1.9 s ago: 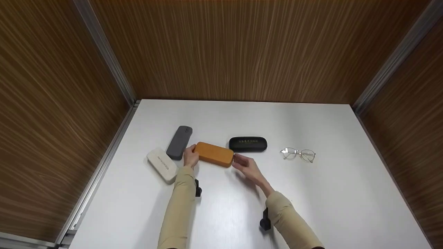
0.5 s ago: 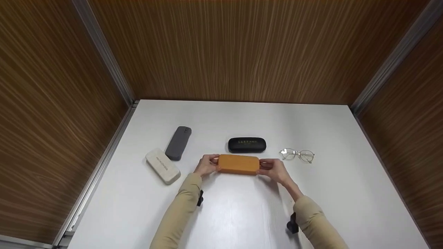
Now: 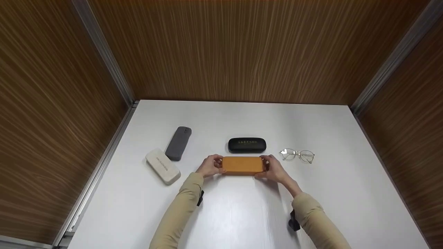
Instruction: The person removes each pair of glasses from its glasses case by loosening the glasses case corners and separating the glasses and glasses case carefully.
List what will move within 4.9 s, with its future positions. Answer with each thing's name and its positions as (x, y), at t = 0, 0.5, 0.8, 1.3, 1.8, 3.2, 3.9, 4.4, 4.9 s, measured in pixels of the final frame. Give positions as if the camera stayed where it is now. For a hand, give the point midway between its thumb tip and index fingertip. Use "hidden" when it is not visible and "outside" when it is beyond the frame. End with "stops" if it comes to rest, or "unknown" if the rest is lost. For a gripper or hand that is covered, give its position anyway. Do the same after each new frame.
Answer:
left hand: (229, 163) (234, 164) (235, 164) (235, 166) (234, 164) (234, 153) (233, 153) unknown

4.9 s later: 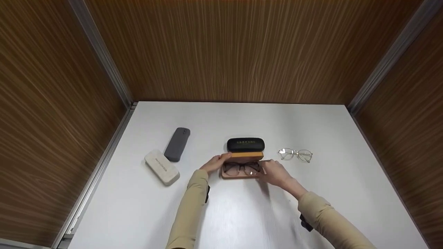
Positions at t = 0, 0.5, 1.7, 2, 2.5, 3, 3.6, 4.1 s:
right hand: (261, 170) (252, 167) (245, 165) stops

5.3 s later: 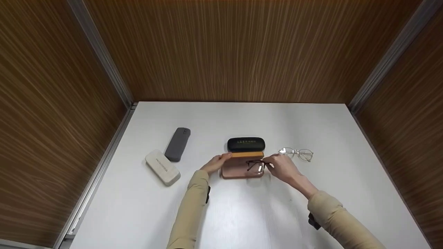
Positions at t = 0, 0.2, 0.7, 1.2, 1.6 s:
black-framed glasses: (262, 166) (269, 164) (283, 161) (292, 164) (298, 167)
right hand: (269, 162) (276, 161) (290, 159) (300, 162) (306, 164)

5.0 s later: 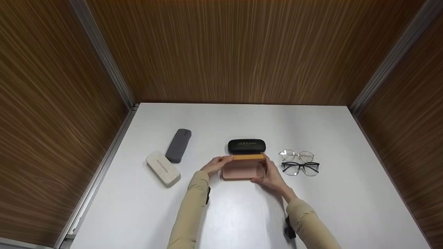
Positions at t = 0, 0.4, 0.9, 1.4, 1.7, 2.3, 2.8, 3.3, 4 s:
left hand: (233, 155) (235, 159) (235, 162) (236, 164) (236, 165) (235, 166) (235, 167) (235, 166) (235, 161)

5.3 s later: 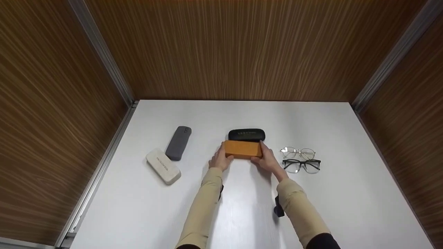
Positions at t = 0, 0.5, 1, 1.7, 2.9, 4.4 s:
gray glasses case: (179, 143) (179, 143) (179, 143) (179, 143) (178, 142) (200, 157)
left hand: (232, 147) (232, 145) (229, 145) (193, 154) (175, 152) (189, 149)
right hand: (260, 147) (260, 143) (261, 145) (250, 156) (248, 160) (245, 162)

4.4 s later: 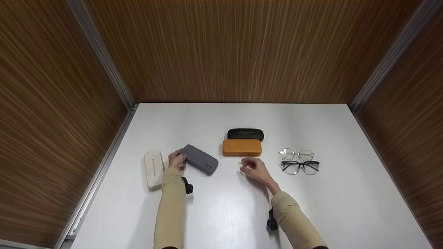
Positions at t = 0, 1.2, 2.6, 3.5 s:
gray glasses case: (199, 159) (225, 166) (239, 167) (241, 168)
left hand: (188, 151) (213, 156) (230, 165) (234, 166)
right hand: (244, 164) (242, 169) (255, 166) (255, 165)

